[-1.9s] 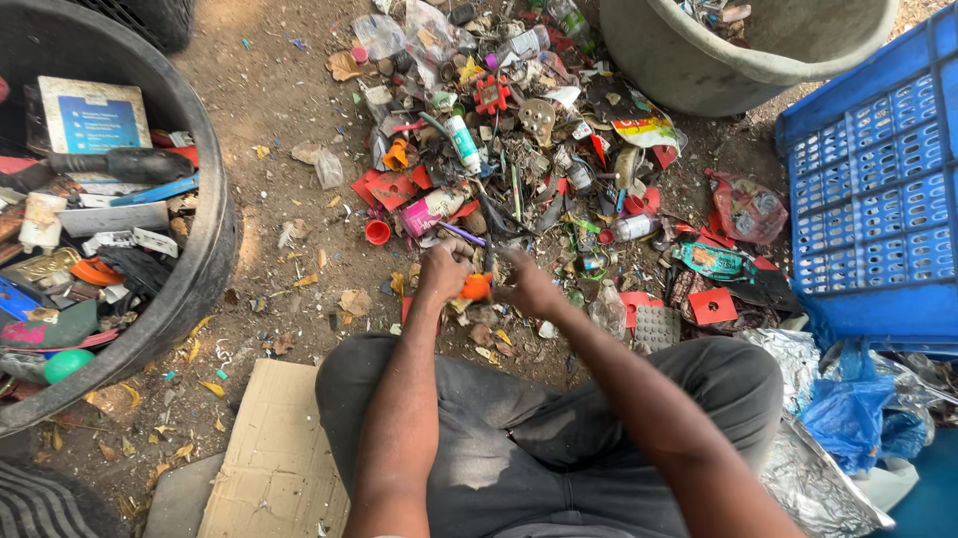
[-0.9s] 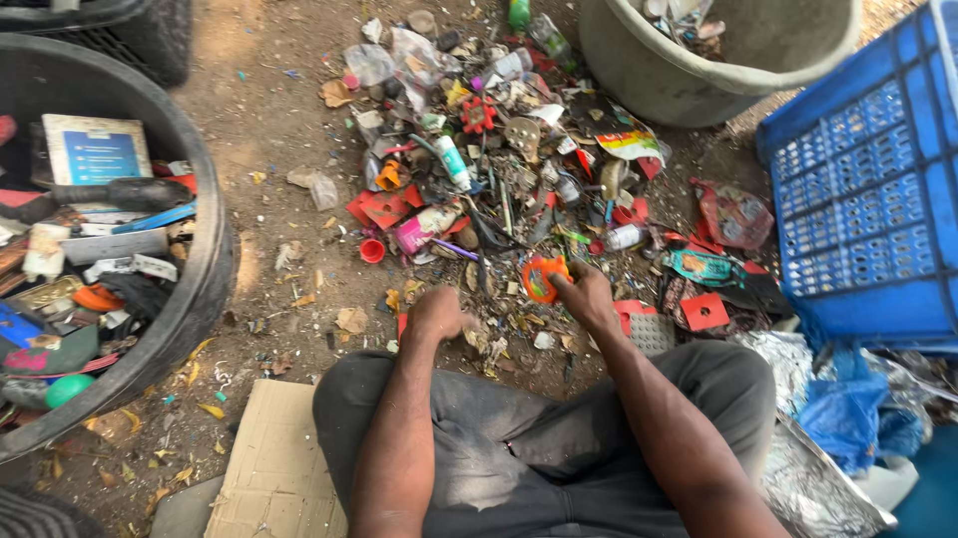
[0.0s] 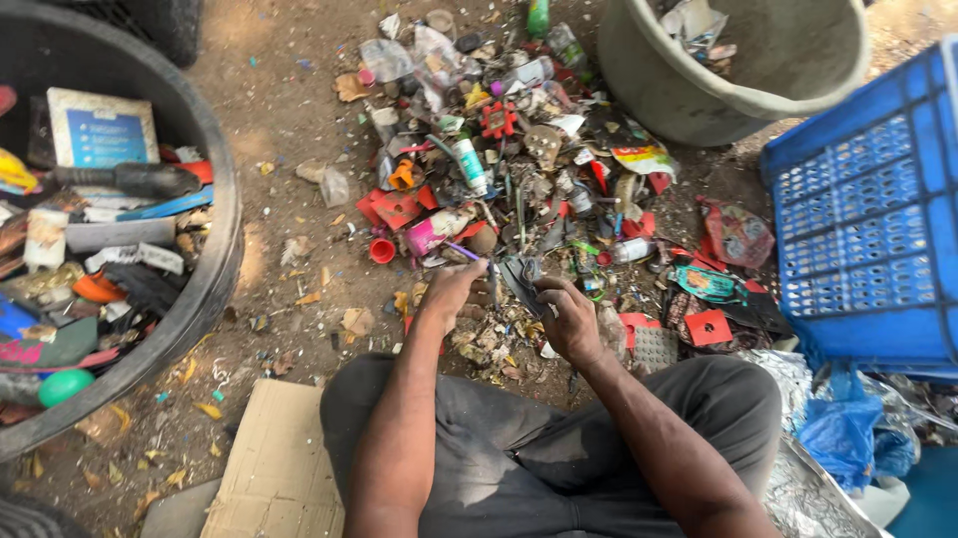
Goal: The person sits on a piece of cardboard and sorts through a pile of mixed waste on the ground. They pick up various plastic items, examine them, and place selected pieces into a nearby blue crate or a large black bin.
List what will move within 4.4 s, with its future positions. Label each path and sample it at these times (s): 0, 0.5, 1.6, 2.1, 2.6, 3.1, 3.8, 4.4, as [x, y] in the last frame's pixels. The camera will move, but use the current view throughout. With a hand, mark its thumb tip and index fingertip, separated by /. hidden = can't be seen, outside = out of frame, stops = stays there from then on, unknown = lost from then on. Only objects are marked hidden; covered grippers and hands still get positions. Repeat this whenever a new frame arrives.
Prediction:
small white and purple bottle: [630, 250] [630, 250] [630, 250] [629, 243] [672, 216] hidden hidden hidden
left hand: [476, 262]/[483, 268] [481, 267]/[477, 269] [496, 286]/[488, 285] [495, 287]/[484, 281] [498, 287]/[485, 280] [496, 290]/[487, 284] [505, 274]/[501, 275] [494, 277]/[494, 279]
right hand: [544, 299]/[544, 296] [665, 252]/[657, 229] [591, 302]/[595, 296] [633, 245]/[618, 225] [678, 209]/[684, 189] [663, 260]/[666, 257] [600, 261]/[593, 252] [588, 271]/[612, 282]

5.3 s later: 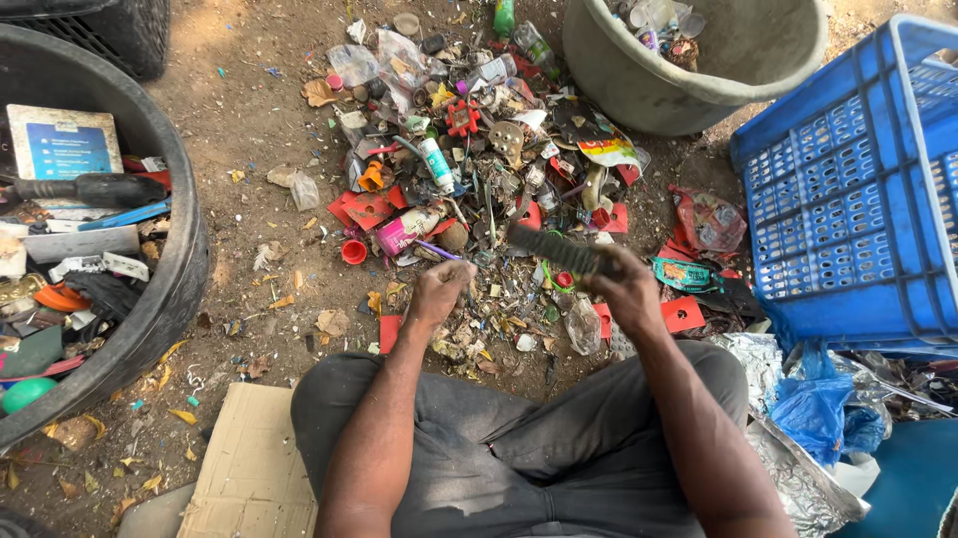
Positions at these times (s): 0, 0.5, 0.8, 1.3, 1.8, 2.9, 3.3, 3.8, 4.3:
gray remote control: [557, 250] [435, 300] [492, 283] [496, 271] [491, 278] hidden hidden hidden hidden
flat black plastic cover: hidden hidden hidden [384, 188] [466, 296] hidden hidden hidden hidden
left hand: [471, 271]/[466, 268] [419, 295]/[417, 304] [422, 231]/[419, 242] [394, 199]/[389, 217] [458, 310]/[455, 318] outside/[145, 532] [144, 481]/[139, 473] [374, 261]/[379, 267] [368, 256]/[373, 258]
right hand: [592, 278]/[594, 246] [524, 304]/[524, 279] [503, 322]/[511, 304] [498, 301]/[507, 294] [495, 281]/[480, 286] [487, 308]/[492, 275] [489, 331]/[489, 311] [504, 296]/[498, 286] [387, 174]/[401, 179]

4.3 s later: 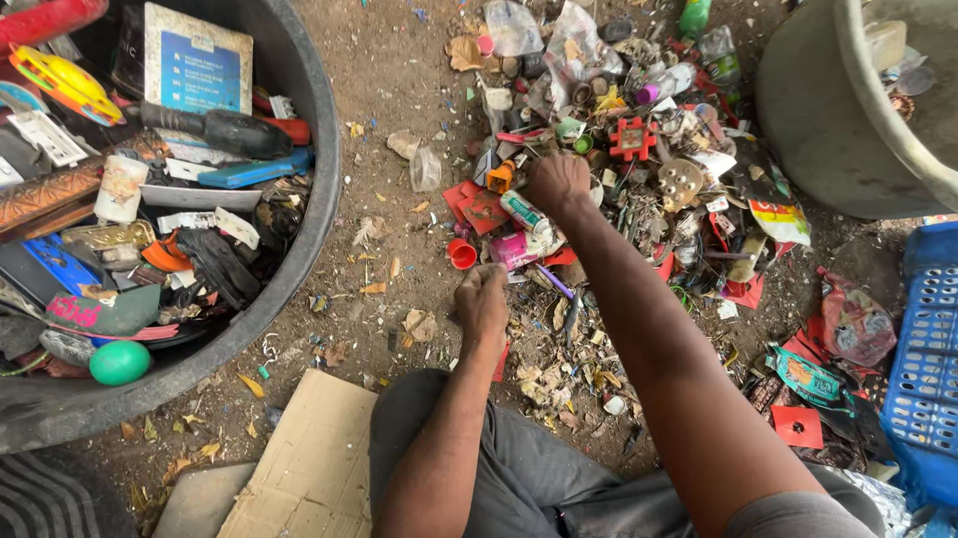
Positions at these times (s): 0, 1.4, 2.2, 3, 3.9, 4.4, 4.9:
small dark gray part: hidden hidden [572, 318] [594, 352] [591, 348] [587, 347] [576, 340]
left hand: [502, 270]/[504, 273] [555, 300]/[551, 301] [530, 322]/[533, 298] [583, 351]/[587, 343] [582, 341]/[576, 339] [585, 339]/[580, 346] [578, 343]/[571, 347]
right hand: [535, 179]/[546, 189] [651, 329]/[651, 334] [559, 354]/[563, 333] [605, 366]/[605, 368] [595, 372]/[604, 346] [608, 351]/[599, 359] [610, 365]/[601, 364]

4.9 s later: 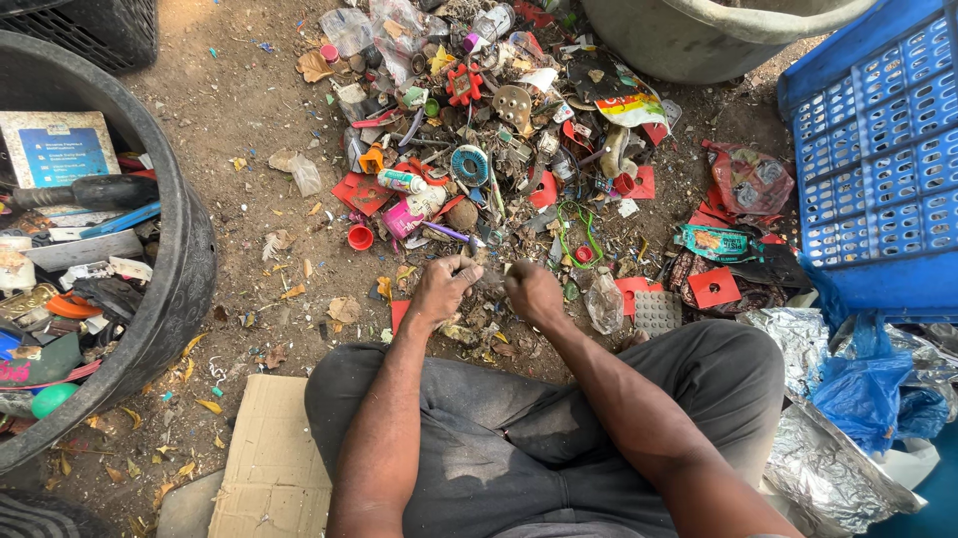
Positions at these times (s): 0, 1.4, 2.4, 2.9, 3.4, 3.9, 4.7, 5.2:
small dark gray part: [476, 269] [477, 256] [478, 265] [476, 264] [471, 275] [463, 270] [468, 289] [365, 261]
left hand: [477, 271]/[477, 277] [462, 255]/[465, 261] [469, 271]/[469, 258] [474, 277]/[473, 255] [476, 289]/[479, 285] [462, 274]/[466, 255] [468, 282]/[471, 273] [357, 246]/[346, 240]
right hand: [512, 281]/[507, 283] [505, 271]/[498, 257] [499, 261]/[496, 269] [495, 273]/[490, 269] [507, 254]/[504, 255] [563, 241]/[579, 208] [470, 303]/[465, 296] [604, 229]/[602, 218]

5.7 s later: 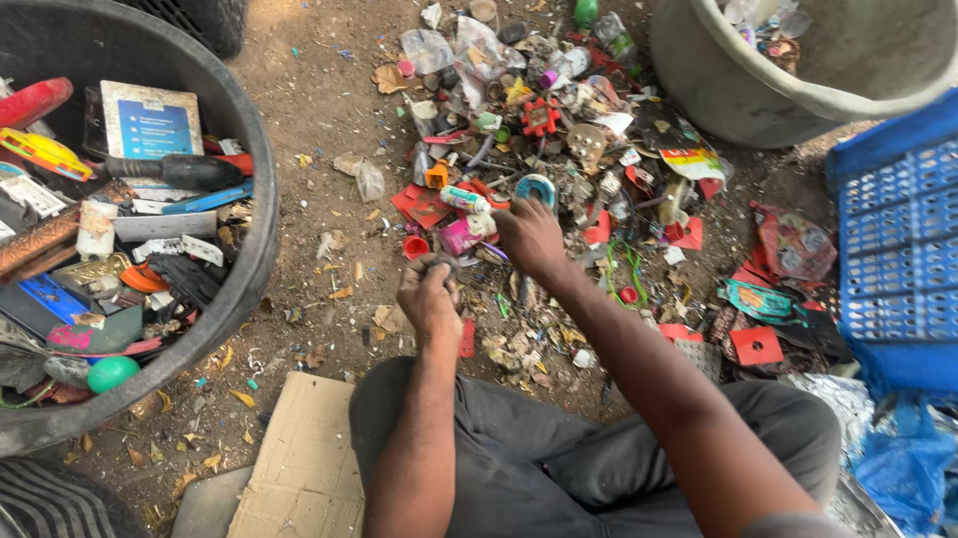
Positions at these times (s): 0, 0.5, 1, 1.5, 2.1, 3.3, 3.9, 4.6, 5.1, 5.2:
small dark gray part: [440, 269] [445, 258] [449, 263] [509, 276] [518, 301] [125, 422] hidden hidden hidden hidden
dirty round clear lid: hidden hidden hidden [514, 307] [514, 307] [514, 307] [538, 297] [565, 287] [553, 289] [564, 286]
left hand: [445, 266]/[437, 257] [452, 259]/[443, 252] [456, 265]/[447, 257] [508, 284]/[508, 250] [520, 302]/[527, 292] [121, 448]/[22, 447] [433, 276]/[431, 272] [450, 274]/[448, 272] [475, 279]/[475, 279] [469, 276]/[469, 276]
right hand: [504, 223]/[497, 219] [486, 155]/[490, 160] [599, 222]/[589, 219] [637, 291]/[625, 291] [584, 307]/[580, 283] [543, 302]/[538, 285] [566, 298]/[564, 287] [543, 294]/[564, 268] [533, 295]/[549, 275] [546, 302]/[566, 272]

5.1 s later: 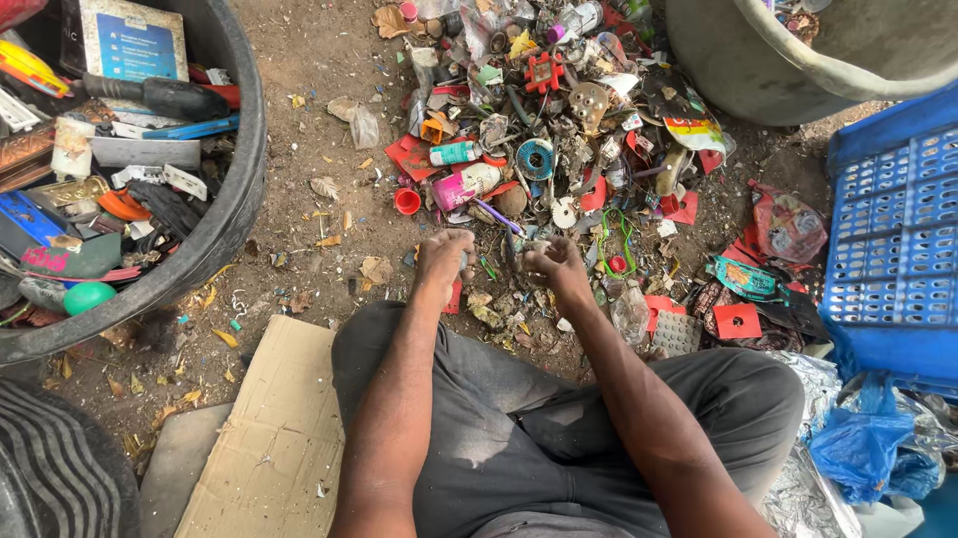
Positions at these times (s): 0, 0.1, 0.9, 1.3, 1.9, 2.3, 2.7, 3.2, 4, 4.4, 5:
red square plastic piece: [452, 296] [452, 296] [452, 296] [452, 296] [446, 295] [545, 330] [628, 308] [618, 341] stops
dirty round clear lid: [548, 254] [559, 252] [678, 120] hidden hidden hidden hidden hidden hidden hidden hidden
left hand: [470, 237]/[470, 238] [463, 234]/[463, 235] [415, 214]/[447, 224] [418, 213]/[444, 222] [372, 228]/[379, 224] [398, 220]/[412, 220] [436, 212]/[451, 220] [465, 219]/[474, 231] stops
right hand: [527, 258]/[545, 240] [540, 267]/[562, 238] [661, 138]/[685, 116] [503, 294]/[506, 282] [437, 313]/[431, 273] [549, 344]/[522, 316] [627, 273]/[637, 273] [678, 254]/[690, 262] [662, 217]/[655, 220] [682, 194]/[684, 194] [646, 195]/[671, 202]

